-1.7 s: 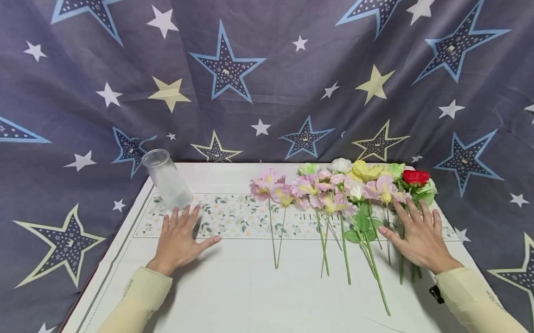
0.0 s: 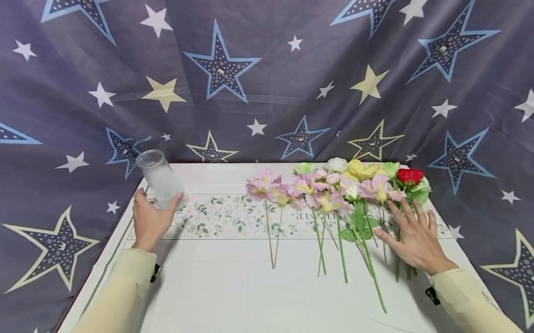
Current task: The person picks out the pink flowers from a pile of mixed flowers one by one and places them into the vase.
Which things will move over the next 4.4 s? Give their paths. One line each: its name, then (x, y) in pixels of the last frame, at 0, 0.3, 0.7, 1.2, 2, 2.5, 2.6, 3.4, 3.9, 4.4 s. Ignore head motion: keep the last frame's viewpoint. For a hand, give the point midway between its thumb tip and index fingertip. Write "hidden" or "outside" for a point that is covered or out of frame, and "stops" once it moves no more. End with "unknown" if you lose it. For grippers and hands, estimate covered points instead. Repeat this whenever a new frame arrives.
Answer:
frosted glass vase: (163, 180) (162, 180) (162, 179) (161, 179) (172, 182) (180, 185) (181, 186) (195, 190) (206, 194) (214, 199)
left hand: (155, 190) (152, 180) (156, 175) (153, 174) (165, 176) (174, 179) (175, 180) (190, 185) (199, 187) (207, 193)

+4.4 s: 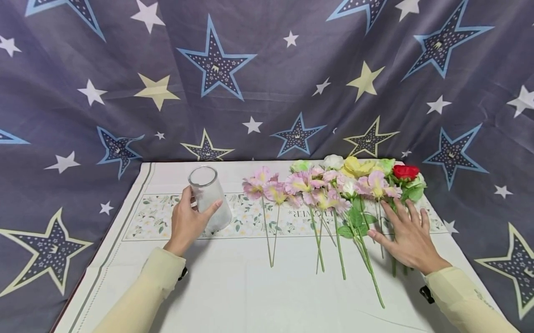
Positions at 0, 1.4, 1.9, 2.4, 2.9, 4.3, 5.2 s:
left hand: (203, 192) (203, 210) (222, 218) (237, 221) (246, 221) (258, 231) (259, 236)
right hand: (369, 215) (365, 213) (363, 215) (359, 215) (355, 217) (347, 237) (350, 241)

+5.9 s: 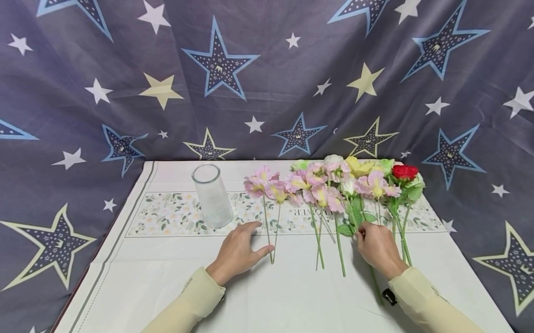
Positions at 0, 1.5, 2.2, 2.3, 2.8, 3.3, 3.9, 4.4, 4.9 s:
pink rose sprig with two blooms and a bud: (335, 185) (336, 177) (321, 176) (320, 176) (309, 175) (298, 176) (288, 179) (283, 181) (281, 179)
left hand: (261, 234) (264, 232) (269, 229) (270, 229) (279, 225) (286, 223) (292, 222) (290, 224) (286, 221)
right hand: (350, 232) (335, 227) (318, 232) (316, 232) (306, 234) (298, 238) (291, 242) (287, 244) (286, 241)

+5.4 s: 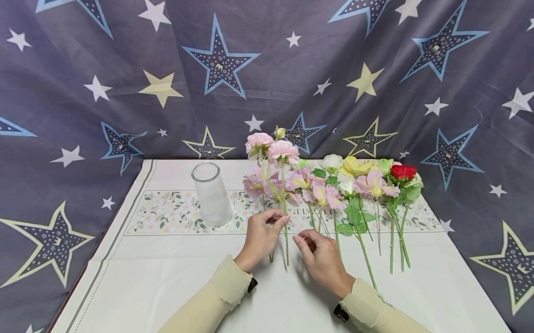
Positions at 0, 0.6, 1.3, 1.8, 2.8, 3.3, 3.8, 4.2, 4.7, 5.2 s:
pink rose sprig with two blooms and a bud: (278, 175) (270, 170) (254, 159) (234, 147) (174, 103) (149, 91) (148, 96) (171, 113) (190, 122) (205, 152)
left hand: (282, 217) (274, 211) (259, 201) (244, 187) (199, 146) (183, 132) (183, 134) (194, 150) (201, 160) (200, 164)

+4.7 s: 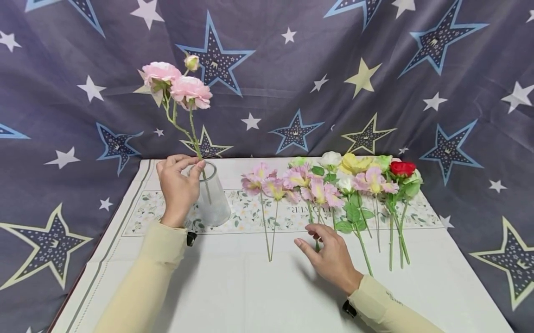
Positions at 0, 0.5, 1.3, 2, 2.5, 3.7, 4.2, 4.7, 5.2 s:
pink rose sprig with two blooms and a bud: (185, 121) (200, 151) stops
left hand: (196, 160) (196, 163) (202, 171) (229, 189) (246, 205) (249, 216) stops
right hand: (293, 234) (294, 234) (297, 233) (299, 230) (306, 224) (316, 220) (317, 228) (318, 232) (318, 227)

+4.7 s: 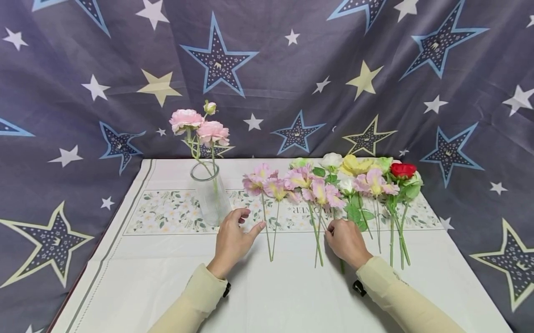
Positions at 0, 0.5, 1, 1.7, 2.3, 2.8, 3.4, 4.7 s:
pink and yellow iris flower: (300, 179) (304, 174) (303, 168) (299, 160) (293, 157) (286, 159) (276, 162) (254, 172)
left hand: (252, 218) (252, 218) (253, 218) (254, 220) (257, 221) (259, 225) (262, 225) (268, 209)
right hand: (320, 232) (320, 228) (318, 225) (313, 223) (306, 225) (300, 229) (290, 233) (275, 242)

